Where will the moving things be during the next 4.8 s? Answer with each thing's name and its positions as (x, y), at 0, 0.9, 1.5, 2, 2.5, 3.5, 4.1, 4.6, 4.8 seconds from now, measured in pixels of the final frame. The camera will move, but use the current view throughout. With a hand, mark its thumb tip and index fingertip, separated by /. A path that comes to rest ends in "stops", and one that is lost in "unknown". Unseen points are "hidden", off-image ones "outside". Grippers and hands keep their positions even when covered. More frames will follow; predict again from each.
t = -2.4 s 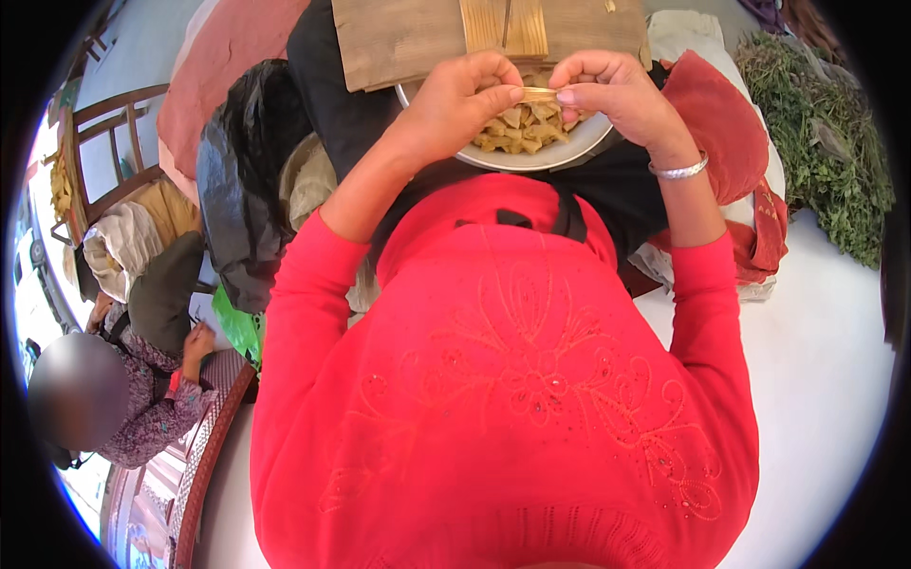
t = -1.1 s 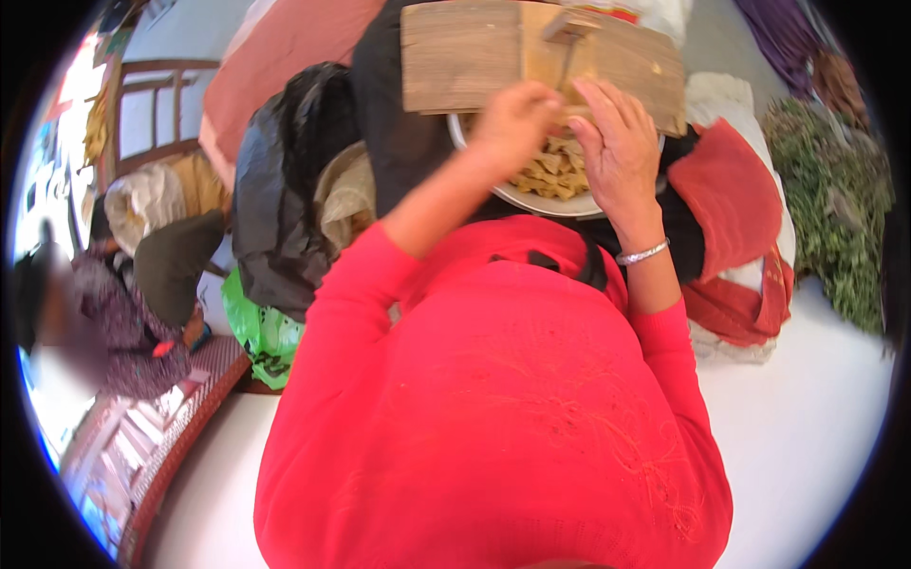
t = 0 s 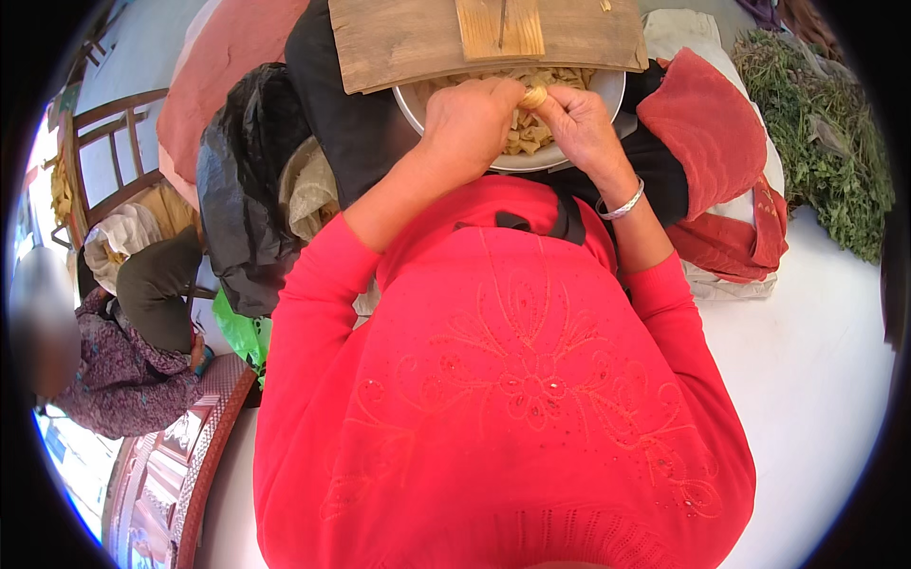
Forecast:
pale yellow tofu skin strip: (532, 97) (527, 84) (527, 88) (500, 20) (493, 52) (549, 95) (531, 107) (510, 127) (527, 89)
left hand: (509, 106)/(521, 92) (496, 92)/(505, 103) (508, 88)/(504, 85) (473, 24)/(478, 23) (477, 50)/(478, 50) (546, 118)/(556, 107) (533, 108)/(536, 80) (502, 139)/(496, 144) (506, 107)/(500, 99)
right hand: (529, 98)/(530, 109) (547, 72)/(541, 69) (545, 81)/(538, 84) (539, 21)/(536, 18) (508, 48)/(515, 41) (552, 88)/(548, 76) (528, 112)/(517, 107) (631, 47)/(616, 42) (560, 78)/(555, 80)

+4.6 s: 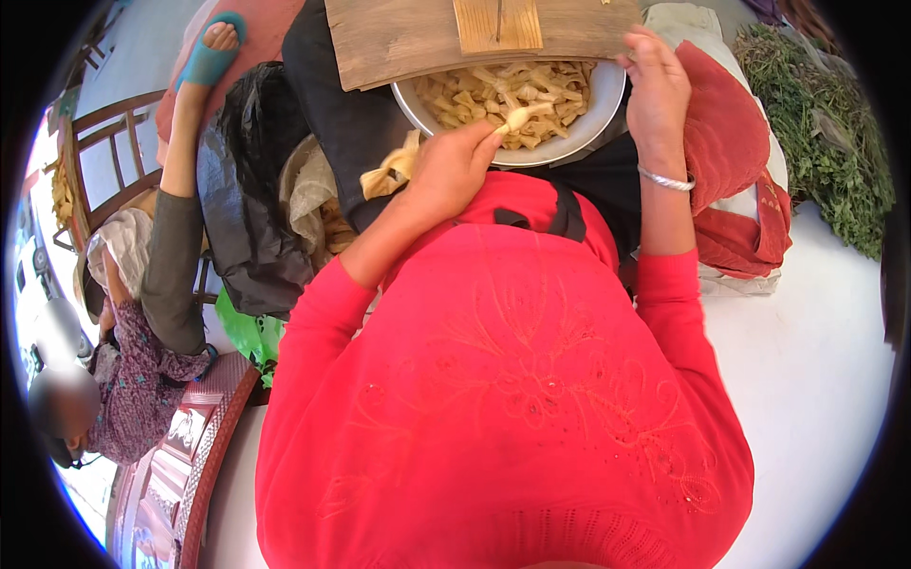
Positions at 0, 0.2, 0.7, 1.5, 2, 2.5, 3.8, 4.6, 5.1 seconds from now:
pale yellow tofu skin strip: (510, 122) (526, 84) (500, 19) (528, 103) (543, 70) (531, 84) (534, 95) (469, 21) (505, 75)
left hand: (502, 134)/(496, 139) (505, 102)/(498, 94) (465, 22)/(473, 25) (537, 114)/(542, 102) (533, 88)/(545, 96) (504, 99)/(512, 88) (515, 102)/(514, 92) (457, 13)/(451, 7) (521, 81)/(523, 79)
right hand: (631, 40)/(616, 34) (559, 72)/(554, 74) (567, 38)/(571, 42) (528, 64)/(545, 68) (530, 67)/(511, 52) (524, 87)/(517, 89) (551, 85)/(545, 85) (537, 29)/(533, 21) (528, 100)/(538, 99)

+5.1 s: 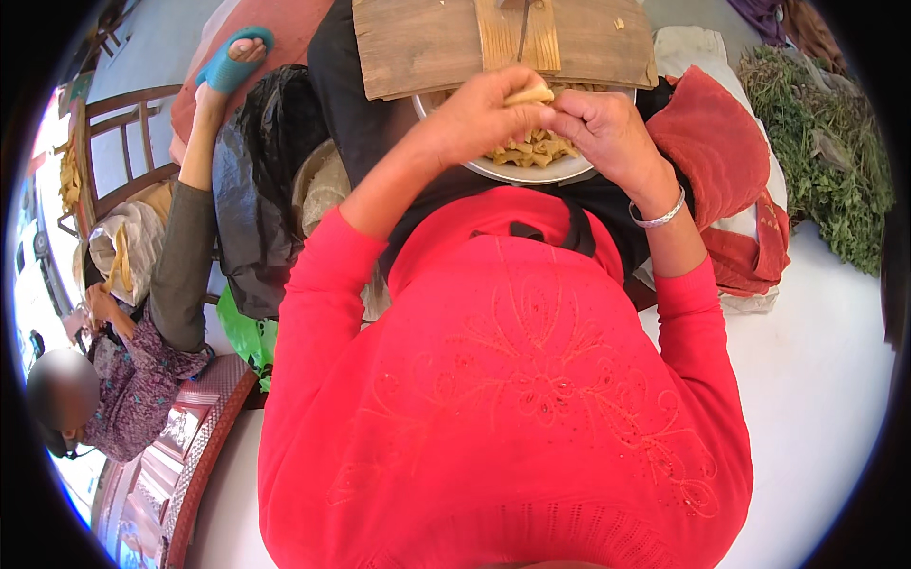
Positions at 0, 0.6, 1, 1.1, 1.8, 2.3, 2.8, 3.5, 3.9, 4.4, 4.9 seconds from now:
pale yellow tofu skin strip: (528, 95) (456, 110) (508, 118) (517, 111) (476, 129) (486, 101) (537, 110) (533, 98) (537, 95) (538, 99) (522, 89)
left hand: (543, 103)/(544, 100) (462, 68)/(496, 77) (528, 126)/(531, 134) (517, 124)/(523, 144) (444, 68)/(461, 74) (474, 82)/(479, 87) (528, 115)/(522, 103) (533, 107)/(534, 101) (531, 83)/(532, 76) (533, 108)/(522, 111) (474, 71)/(482, 73)
right hand: (549, 121)/(557, 120) (564, 128)/(565, 95) (520, 110)/(518, 107) (537, 103)/(533, 106) (501, 156)/(485, 136) (514, 116)/(507, 86) (560, 92)/(551, 84) (539, 106)/(530, 98) (552, 88)/(536, 83) (554, 102)/(537, 94) (574, 88)/(564, 83)

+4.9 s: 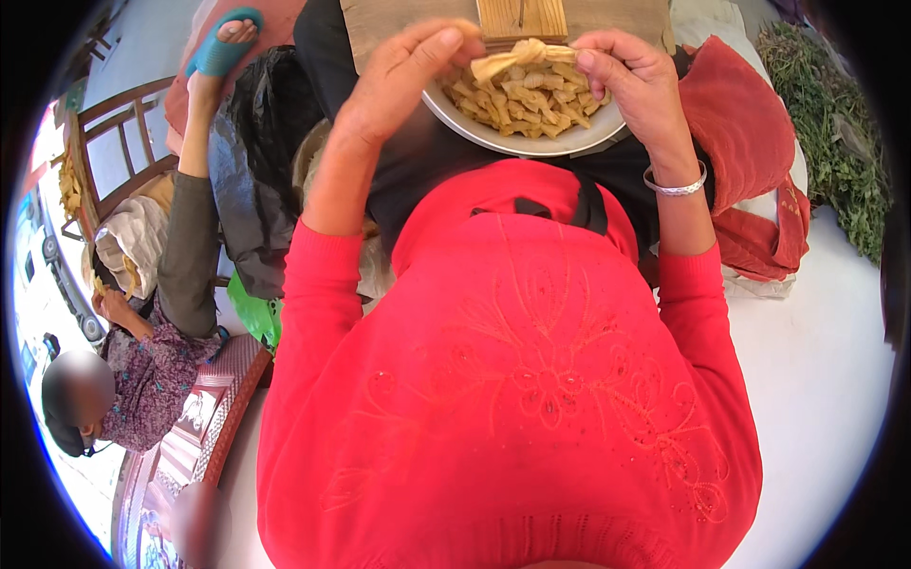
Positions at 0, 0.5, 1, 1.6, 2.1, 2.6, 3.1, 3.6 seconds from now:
pale yellow tofu skin strip: (524, 55) (531, 44) outside (470, 11) hidden hidden hidden hidden
left hand: (467, 38)/(477, 39) (506, 38)/(508, 34) outside (461, 7)/(486, 7) outside (501, 136)/(499, 114) (374, 225)/(373, 228) (379, 180)/(379, 181)
right hand: (582, 54)/(571, 49) (562, 45)/(554, 42) outside (613, 14)/(607, 4) unknown

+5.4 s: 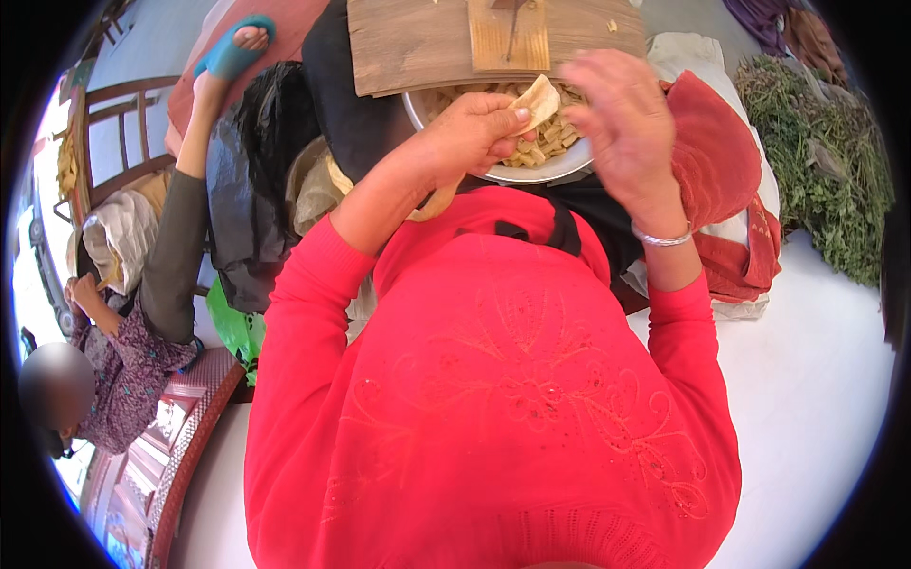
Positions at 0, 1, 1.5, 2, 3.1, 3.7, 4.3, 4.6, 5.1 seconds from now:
long pale yellow tofu skin strip: (532, 105) (566, 74) (542, 120) (541, 88) (532, 75) (479, 33) (526, 141) (458, 168) (554, 100)
left hand: (526, 119)/(527, 135) (566, 106)/(577, 97) (520, 125)/(533, 104) (541, 98)/(536, 86) (510, 75)/(510, 78) (469, 24)/(461, 24) (530, 90)/(516, 101) (761, 206)/(762, 217) (534, 115)/(540, 102)
right hand: (570, 93)/(575, 69) (562, 68)/(550, 46) (534, 109)/(521, 125) (546, 100)/(538, 93) (555, 70)/(543, 68) (539, 48)/(537, 43) (547, 146)/(547, 151) (753, 202)/(749, 163) (545, 101)/(552, 104)

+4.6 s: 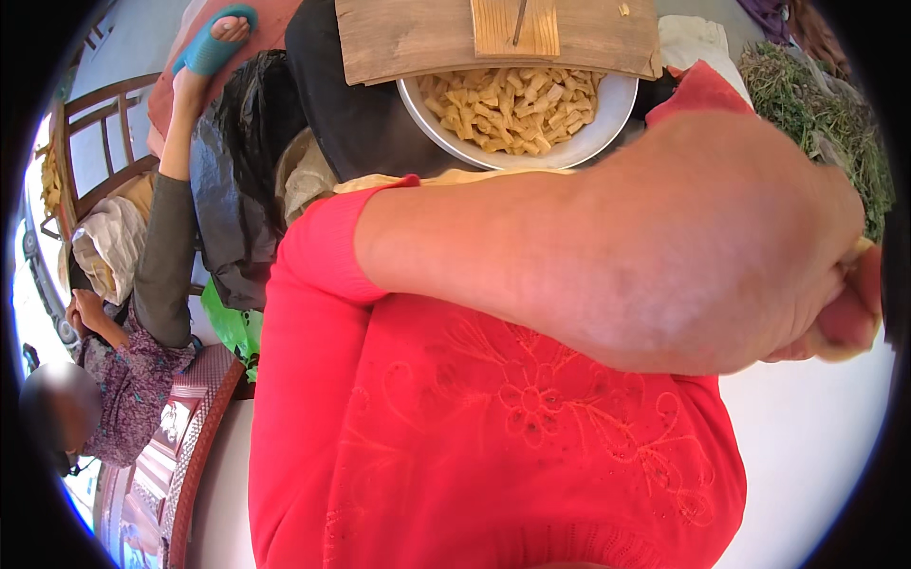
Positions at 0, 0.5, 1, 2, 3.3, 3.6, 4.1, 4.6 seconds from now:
long pale yellow tofu skin strip: (470, 176) (560, 87) (553, 99) (541, 101) (433, 31) (382, 158) (454, 142) (544, 138)
left hand: (792, 237)/(789, 243) (540, 103)/(546, 89) (542, 127)/(543, 129) (517, 108)/(526, 115) (460, 47)/(459, 38) (511, 110)/(507, 113) (551, 111)/(548, 102) (550, 150)/(546, 141)
right hand: (783, 229)/(783, 188) (551, 88)/(557, 90) (555, 93)/(554, 88) (577, 70)/(571, 63) (566, 81)/(565, 76) (550, 108)/(535, 80) (563, 109)/(554, 90) (560, 146)/(557, 146)

